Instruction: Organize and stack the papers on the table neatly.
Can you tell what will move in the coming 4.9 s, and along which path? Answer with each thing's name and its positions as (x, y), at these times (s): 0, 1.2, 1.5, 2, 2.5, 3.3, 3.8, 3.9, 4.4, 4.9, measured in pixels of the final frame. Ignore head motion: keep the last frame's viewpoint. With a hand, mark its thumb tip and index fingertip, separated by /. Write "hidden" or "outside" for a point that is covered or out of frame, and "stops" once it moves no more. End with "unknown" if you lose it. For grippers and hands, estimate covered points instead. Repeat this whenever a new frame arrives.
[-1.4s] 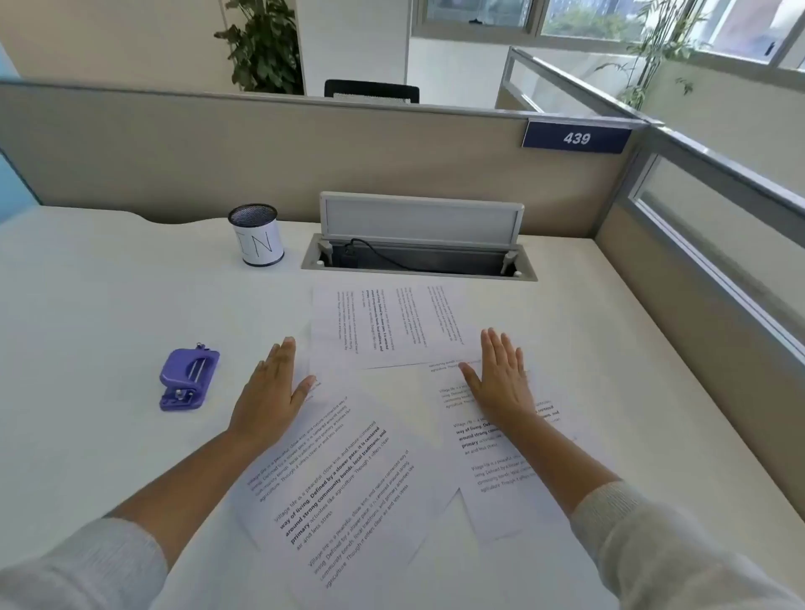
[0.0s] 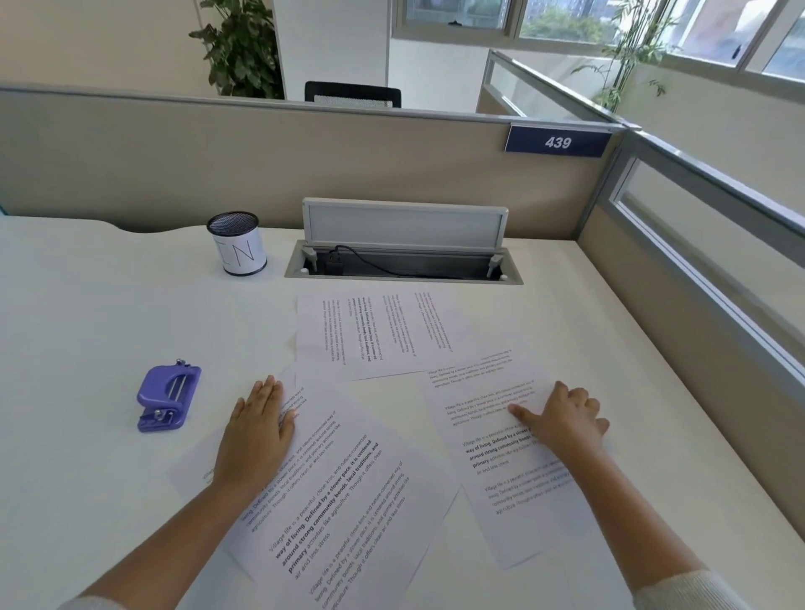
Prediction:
printed paper sheet: (509, 447) (496, 365) (425, 298) (395, 323) (337, 384) (325, 424) (329, 424) (328, 420) (334, 412) (274, 402)
printed paper sheet: (382, 330) (382, 330) (382, 330) (382, 330) (382, 330) (448, 347) (459, 347) (465, 345) (473, 278) (341, 384)
left hand: (288, 412)/(276, 383) (430, 375)/(434, 363) (356, 320)/(364, 321) (322, 344)/(331, 350) (263, 384)/(271, 398) (255, 421)/(259, 428) (253, 419)/(259, 423) (257, 416)/(262, 419) (260, 405)/(262, 406) (267, 395)/(267, 412)
right hand: (511, 402)/(560, 390) (514, 354)/(517, 323) (472, 313)/(487, 286) (453, 353)/(460, 327) (434, 373)/(421, 337) (416, 429)/(429, 364) (473, 398)/(454, 371) (496, 395)/(476, 366) (491, 325)/(479, 318) (411, 424)/(384, 407)

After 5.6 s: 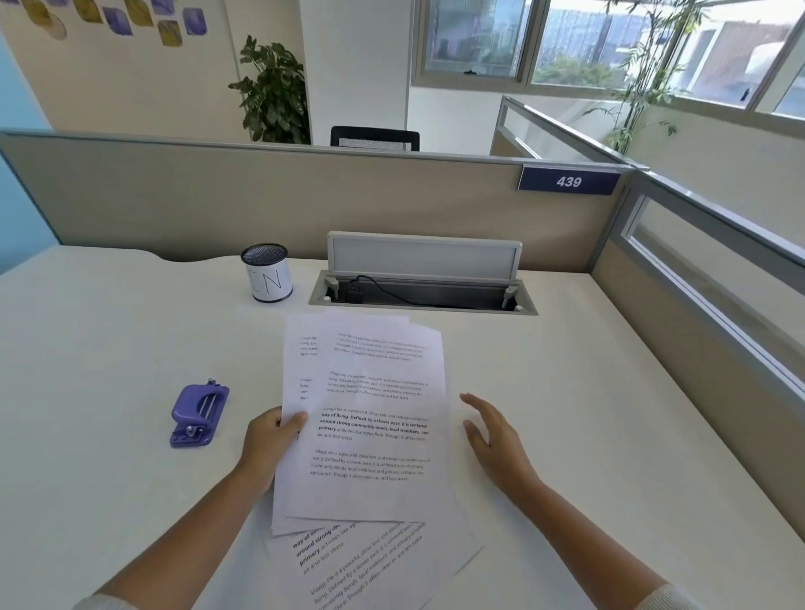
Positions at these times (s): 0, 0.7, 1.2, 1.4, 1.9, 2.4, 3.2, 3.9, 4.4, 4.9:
printed paper sheet: (371, 556) (371, 556) (371, 556) (365, 522) (440, 475) (441, 460) (457, 359) (363, 408) (360, 452) hidden
stack of printed papers: hidden (400, 336) (395, 349) (374, 337) (350, 380) (346, 426) (347, 432) (294, 458) (335, 446) (372, 432)
left hand: (305, 414)/(307, 417) (331, 327)/(329, 311) (334, 368)/(339, 351) (315, 355)/(321, 351) (292, 388)/(299, 381) (287, 430)/(294, 426) (289, 430)/(295, 428) (295, 430)/(298, 434) (289, 417)/(301, 428) (309, 424)/(316, 413)
right hand: (467, 424)/(461, 395) (451, 333)/(453, 317) (435, 388)/(448, 361) (411, 469)/(444, 404) (467, 429)/(501, 389) (474, 433)/(495, 404) (532, 349)/(525, 348) (440, 391)/(442, 383) (437, 428)/(436, 406) (441, 411)/(452, 391)

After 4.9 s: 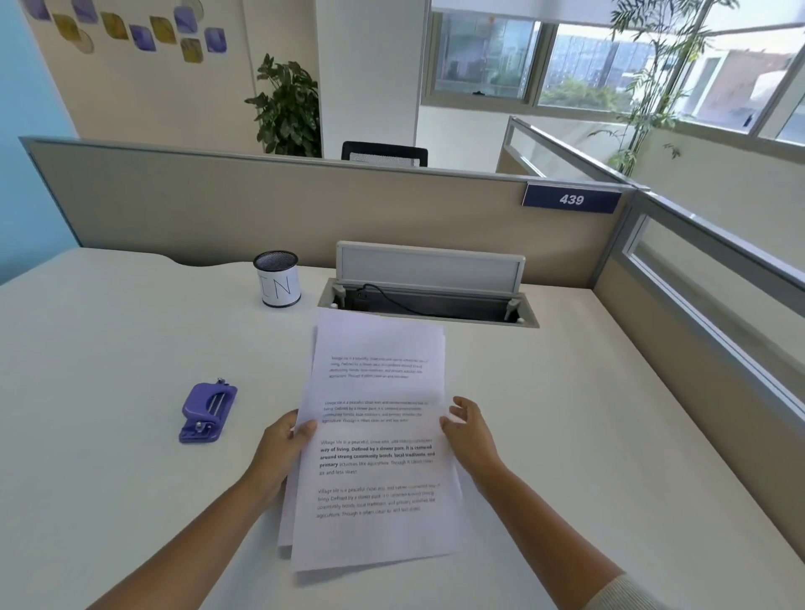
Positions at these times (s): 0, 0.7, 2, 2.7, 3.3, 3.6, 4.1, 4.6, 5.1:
stack of printed papers: (375, 434) (389, 328) (364, 327) (387, 379) (389, 350) (399, 334) (402, 341) (398, 393) (390, 364)
left hand: (314, 424)/(321, 414) (328, 336)/(326, 316) (314, 354)/(325, 340) (281, 379)/(286, 366) (308, 384)/(305, 365) (304, 353)/(301, 334) (301, 348)/(306, 331) (318, 383)/(316, 368) (317, 368)/(316, 352)
right hand: (442, 416)/(454, 398) (451, 344)/(453, 331) (463, 394)/(464, 382) (471, 406)/(468, 391) (482, 374)/(478, 368) (499, 352)/(494, 343) (501, 356)/(500, 344) (486, 406)/(484, 391) (498, 390)/(494, 387)

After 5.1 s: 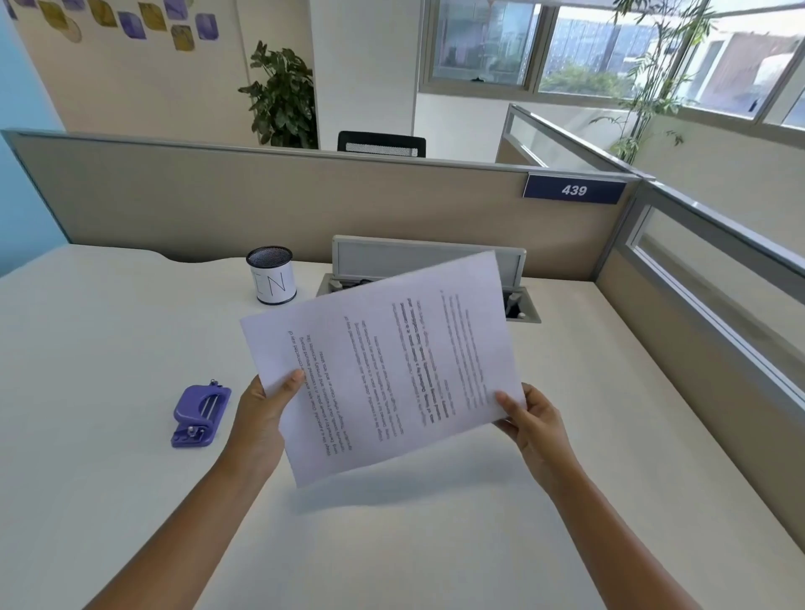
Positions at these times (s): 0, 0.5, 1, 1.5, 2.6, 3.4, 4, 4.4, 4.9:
stack of printed papers: (386, 367) (372, 367) (387, 405) (402, 470) (405, 365) (373, 315) (418, 341) (400, 389) (398, 396)
left hand: (310, 373)/(309, 355) (301, 368)/(299, 342) (312, 387)/(317, 365) (336, 418)/(340, 430) (340, 397)/(348, 394) (344, 389)/(354, 375) (284, 358)/(284, 345) (301, 374)/(304, 361) (301, 366)/(308, 361)
right hand: (500, 393)/(495, 388) (477, 370)/(467, 365) (468, 390)/(479, 366) (469, 407)/(476, 383) (466, 391)/(460, 373) (466, 395)/(478, 378) (518, 388)/(510, 376) (511, 386)/(509, 370) (503, 401)/(512, 383)

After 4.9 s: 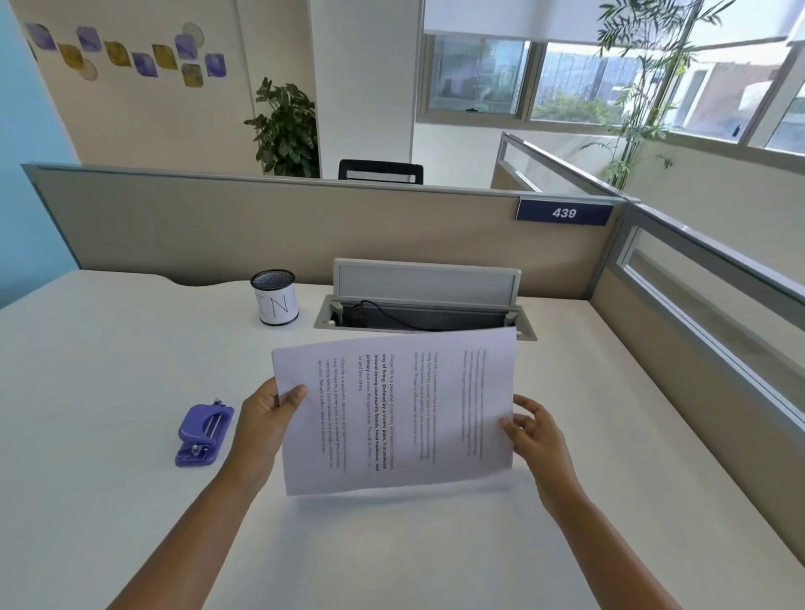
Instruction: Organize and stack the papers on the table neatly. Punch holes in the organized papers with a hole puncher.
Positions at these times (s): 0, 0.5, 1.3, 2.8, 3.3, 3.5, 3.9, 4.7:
stack of printed papers: (398, 411) (398, 365) (416, 470) (402, 459) (408, 459) (409, 462) (405, 466) (406, 469)
purple hole puncher: (204, 434) (204, 434) (204, 434) (312, 448) (315, 449) (313, 449) (316, 454) (319, 454)
left hand: (303, 383)/(310, 378) (313, 391)/(319, 377) (205, 404)/(194, 394) (307, 446)/(308, 454) (307, 446)/(307, 453) (308, 446)/(308, 453) (313, 446)/(312, 458) (317, 449)/(311, 462)
right hand: (499, 416)/(507, 398) (446, 424)/(445, 406) (482, 468)/(478, 447) (463, 462)/(456, 442) (470, 462)/(462, 442) (469, 463)/(462, 444) (466, 463)/(458, 446) (472, 460)/(452, 443)

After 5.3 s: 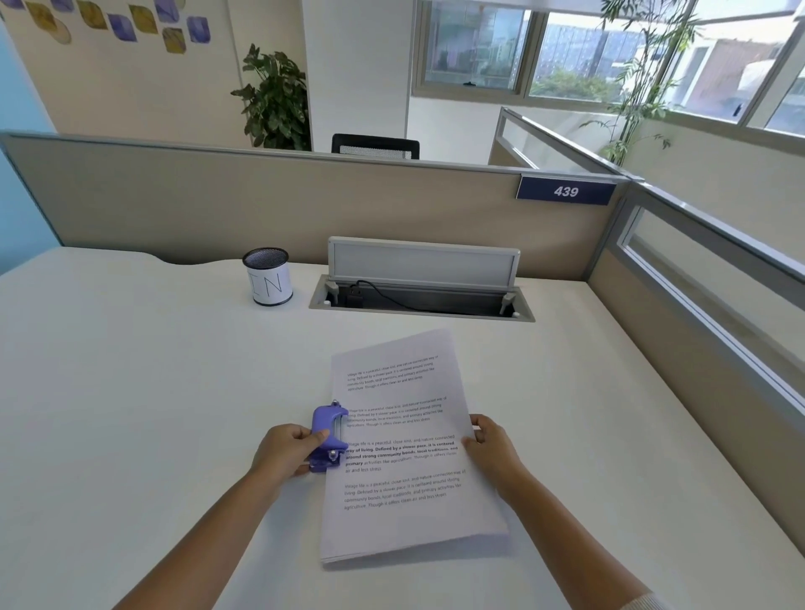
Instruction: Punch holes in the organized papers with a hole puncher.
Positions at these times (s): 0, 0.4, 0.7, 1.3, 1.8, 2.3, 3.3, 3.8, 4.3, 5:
left hand: (325, 431)/(318, 447) (325, 432)/(316, 447) (326, 431)/(316, 448) (315, 407)/(306, 431) (315, 393)/(305, 409) (314, 393)/(305, 406) (309, 400)/(290, 399) (313, 398)/(290, 390) (316, 397)/(293, 384) (321, 403)/(311, 413)
right hand: (468, 441)/(456, 427) (457, 424)/(465, 425) (468, 424)/(470, 428) (467, 420)/(469, 411) (468, 422)/(468, 408) (461, 422)/(466, 402) (468, 418)/(478, 398) (470, 416)/(466, 406) (467, 417)/(462, 409) (466, 422)/(464, 407)

